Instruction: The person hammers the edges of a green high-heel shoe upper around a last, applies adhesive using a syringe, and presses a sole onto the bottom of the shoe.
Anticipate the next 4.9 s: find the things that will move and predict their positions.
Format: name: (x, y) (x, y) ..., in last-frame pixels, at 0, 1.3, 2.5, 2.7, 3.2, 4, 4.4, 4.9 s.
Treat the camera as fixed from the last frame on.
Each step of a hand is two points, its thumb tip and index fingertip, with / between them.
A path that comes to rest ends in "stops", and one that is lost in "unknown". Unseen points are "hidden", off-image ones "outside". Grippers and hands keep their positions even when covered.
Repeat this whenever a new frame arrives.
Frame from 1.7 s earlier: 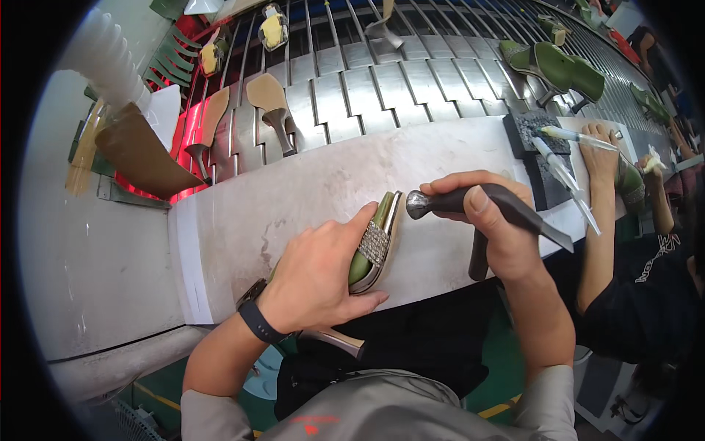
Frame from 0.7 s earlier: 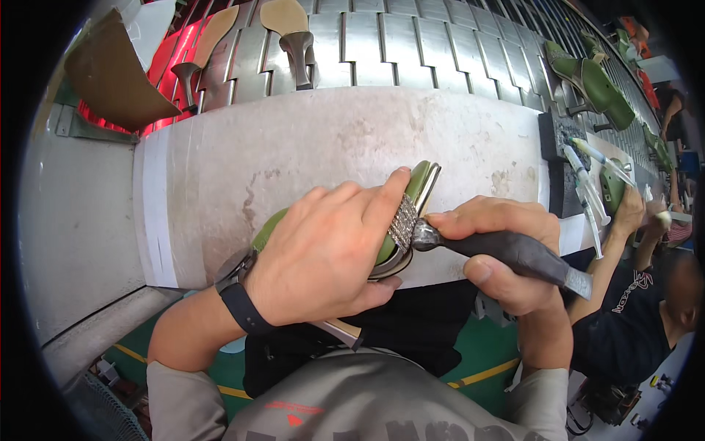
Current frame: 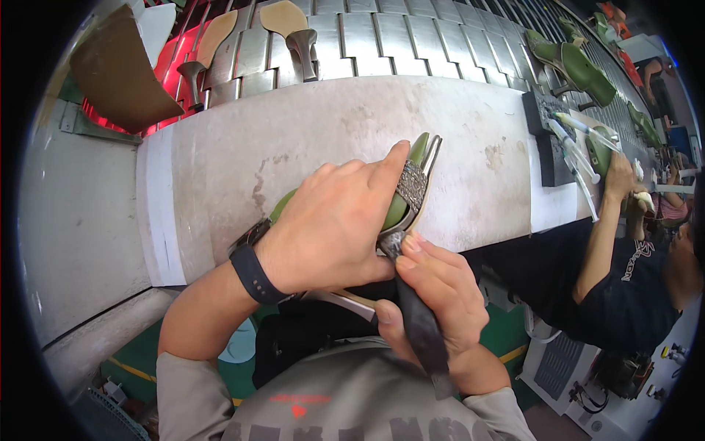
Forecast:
green lasted high-heel shoe with sole attached: (374, 226) (356, 228) (353, 233) (353, 232) (355, 236) (354, 276) (307, 284) (290, 227)
dark cobbler's hammer: (419, 314) (378, 339) (392, 339) (384, 342) (500, 213) outside outside outside
left hand: (389, 241)/(405, 137) (354, 207)/(363, 179) (363, 195)/(364, 181) (363, 195)/(363, 183) (370, 264)/(368, 175) (450, 282)/(524, 172) (436, 295)/(505, 96) (432, 238)/(432, 32)
right hand: (384, 292)/(408, 251) (343, 311)/(354, 281) (351, 310)/(368, 282) (341, 323)/(354, 291) (471, 201)/(453, 196) outside/(571, 419) unknown

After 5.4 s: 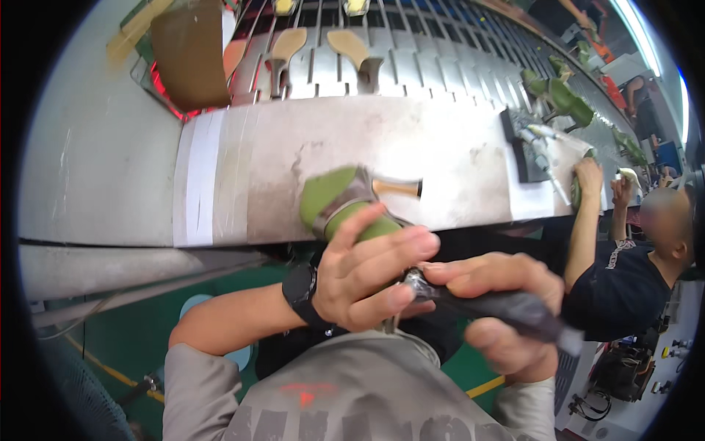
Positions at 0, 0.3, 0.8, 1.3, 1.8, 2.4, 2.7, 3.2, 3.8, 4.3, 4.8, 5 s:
green lasted high-heel shoe with sole attached: (361, 220) (354, 193) (355, 197) (358, 197) (359, 206) (356, 212) (359, 208) (358, 202) (355, 194) (355, 196) (373, 182) (372, 183)
dark cobbler's hammer: (496, 305) (433, 318) (439, 296) (426, 316) (461, 200) (426, 140) (444, 158) (458, 208) (466, 205) (448, 163) (477, 284) (481, 293)
left hand: (422, 282)/(420, 255) (384, 241)/(377, 211) (380, 237)/(380, 225) (386, 237)/(386, 223) (388, 250)/(388, 244) (387, 257)/(387, 249) (388, 247)/(387, 241) (387, 240)/(385, 232) (388, 228)/(387, 217) (383, 232)/(385, 224) (397, 220)/(415, 194) (399, 221)/(415, 196)
right hand: (465, 319)/(462, 269) (404, 314)/(412, 287) (403, 292)/(416, 265) (392, 325)/(410, 290) (440, 199)/(433, 199) (386, 137)/(390, 151) (401, 165)/(409, 176) (443, 194)/(437, 197) (474, 184)/(459, 183) (429, 129)/(421, 155) (507, 266)/(479, 258) (523, 285)/(491, 272)

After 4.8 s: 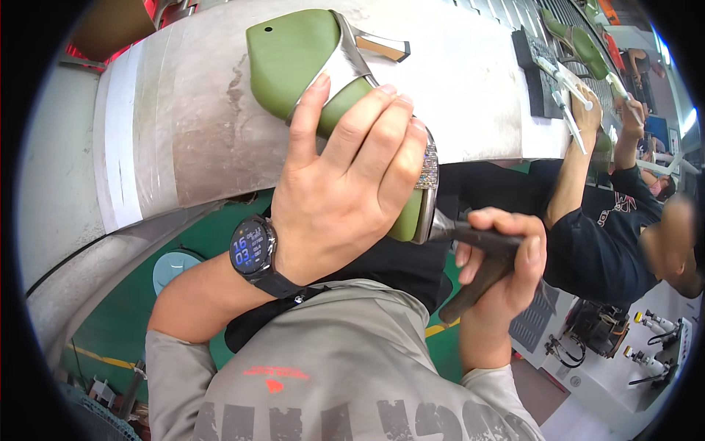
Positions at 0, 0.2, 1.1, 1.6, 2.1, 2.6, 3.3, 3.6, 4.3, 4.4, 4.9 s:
green lasted high-heel shoe with sole attached: (347, 105) (347, 106) (336, 108) (334, 112) (348, 123) (350, 127) (356, 125) (357, 123) (361, 123) stops
dark cobbler's hammer: (496, 251) (504, 268) (576, 204) (459, 72) stops
glue syringe with green needle hub: (562, 83) (562, 83) (562, 83) (562, 83) (555, 104) (485, 169) (499, 187) (501, 198) (504, 230) (511, 237) (505, 256)
left hand: (386, 160)/(416, 123) (389, 161)/(418, 126) (385, 152)/(401, 133) (322, 172)/(362, 104) (370, 180)/(385, 105) (380, 176)/(382, 107) (380, 169)/(386, 106) (377, 173)/(386, 105) (371, 176)/(395, 99) (371, 176)/(398, 98) (363, 171)/(395, 94)
right hand: (539, 235)/(501, 218) (561, 267)/(518, 241) (575, 188)/(540, 166) (505, 107)/(510, 89) (587, 125)/(541, 90) (624, 271)/(498, 185) (608, 283)/(533, 226) (607, 338)/(526, 240) (591, 356)/(520, 268) (591, 357)/(523, 272) (583, 381)/(516, 293)

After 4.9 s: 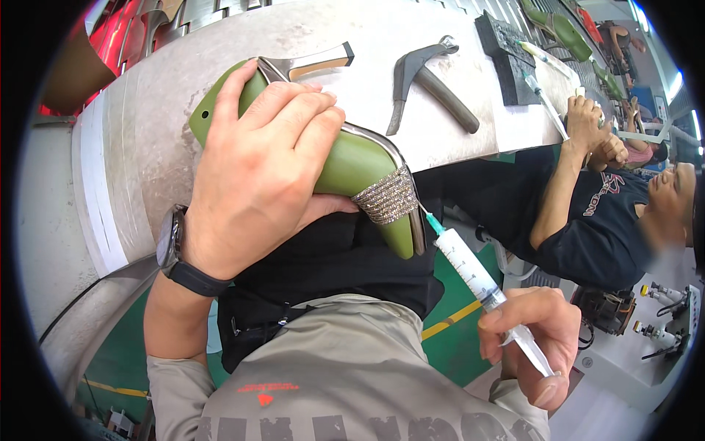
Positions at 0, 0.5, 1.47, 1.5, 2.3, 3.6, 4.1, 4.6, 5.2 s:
green lasted high-heel shoe with sole attached: (314, 146) (312, 148) (311, 151) (309, 149) (86, 181) (48, 219) stops
glue syringe with green needle hub: (474, 273) (469, 281) (507, 273) (526, 237) (528, 71) stops
right hand: (564, 406)/(493, 308) (548, 415)/(483, 324) (549, 367)/(512, 306) (565, 321)/(528, 269) (469, 129)/(479, 105) (644, 300)/(653, 316) outside outside (325, 7)/outside

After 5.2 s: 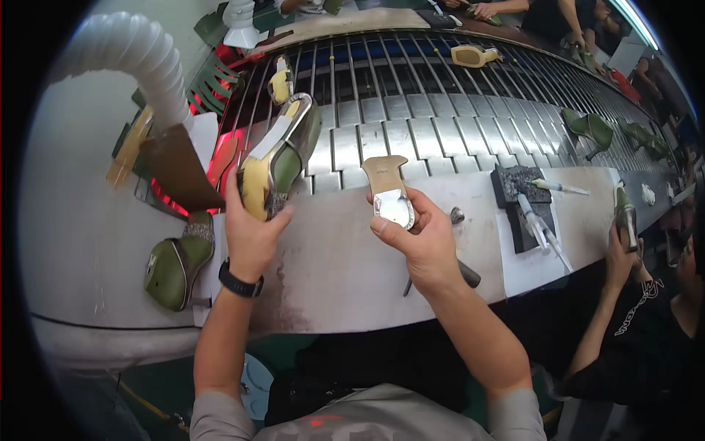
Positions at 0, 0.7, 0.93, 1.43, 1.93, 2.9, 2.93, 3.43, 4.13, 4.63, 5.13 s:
tan sole with metallic heel: (389, 190) (375, 234) (402, 234) (354, 232) (366, 224) (386, 342) (389, 340) (320, 378) (285, 383) (280, 380) (277, 385)
green lasted shoe upper with yellow glued bottom: (278, 154) (272, 264) (271, 267) (264, 269) (208, 269) (233, 301) (237, 303) (208, 359) (199, 356) (195, 353) (189, 360)
left hand: (291, 201)/(247, 159) (267, 308)/(237, 282) (270, 308)/(240, 283) (264, 311)/(236, 290) (182, 245)/(180, 223) (210, 218)/(251, 189) (215, 216)/(256, 188) (236, 308)/(291, 279) (273, 396)/(290, 313) (255, 380)/(292, 311) (244, 348)/(272, 333)
right hand: (371, 219)/(386, 184) (396, 253)/(384, 254) (416, 215)/(415, 230) (363, 227)/(357, 256) (367, 242)/(378, 249) (394, 347)/(385, 339) (385, 347)/(380, 341) (323, 385)/(308, 376) (308, 390)/(300, 378) (307, 385)/(299, 378) (293, 389)/(290, 392)

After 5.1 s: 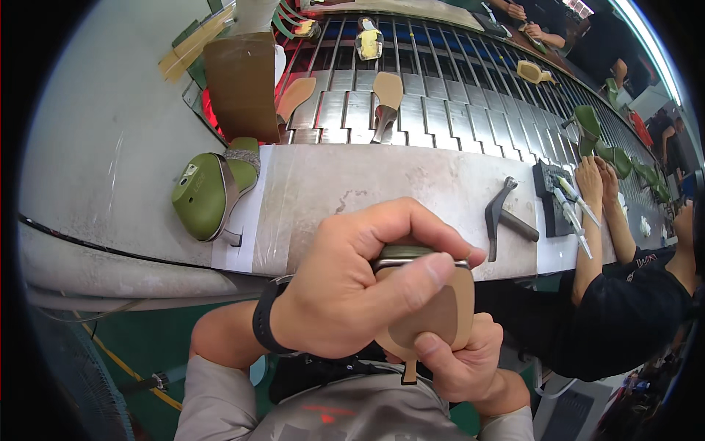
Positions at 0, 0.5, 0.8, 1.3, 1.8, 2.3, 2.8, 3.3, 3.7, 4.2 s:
tan sole with metallic heel: (427, 320) (478, 242) (486, 235) (485, 232) (398, 283) (325, 290) (372, 254) (378, 248) (385, 243) (391, 242)
green lasted shoe upper with yellow glued bottom: (410, 265) (426, 230) (431, 232) (434, 238) (388, 232) (355, 258) (381, 209) (382, 210) (386, 204) (385, 202)
left hand: (438, 259)/(453, 246) (414, 123)/(451, 137) (458, 149)/(472, 135) (466, 188)/(475, 135) (342, 211)/(373, 197) (322, 225)/(329, 217) (337, 247)/(333, 232) (353, 248)/(359, 232) (363, 242)/(376, 224) (369, 243)/(371, 229)
right hand: (411, 335)/(398, 342) (497, 233)/(454, 233) (507, 235)/(467, 228) (506, 231)/(467, 223) (418, 302)/(405, 298) (340, 318)/(348, 313) (400, 253)/(414, 246) (402, 247)/(417, 244) (398, 247)/(412, 241) (405, 244)/(421, 236)

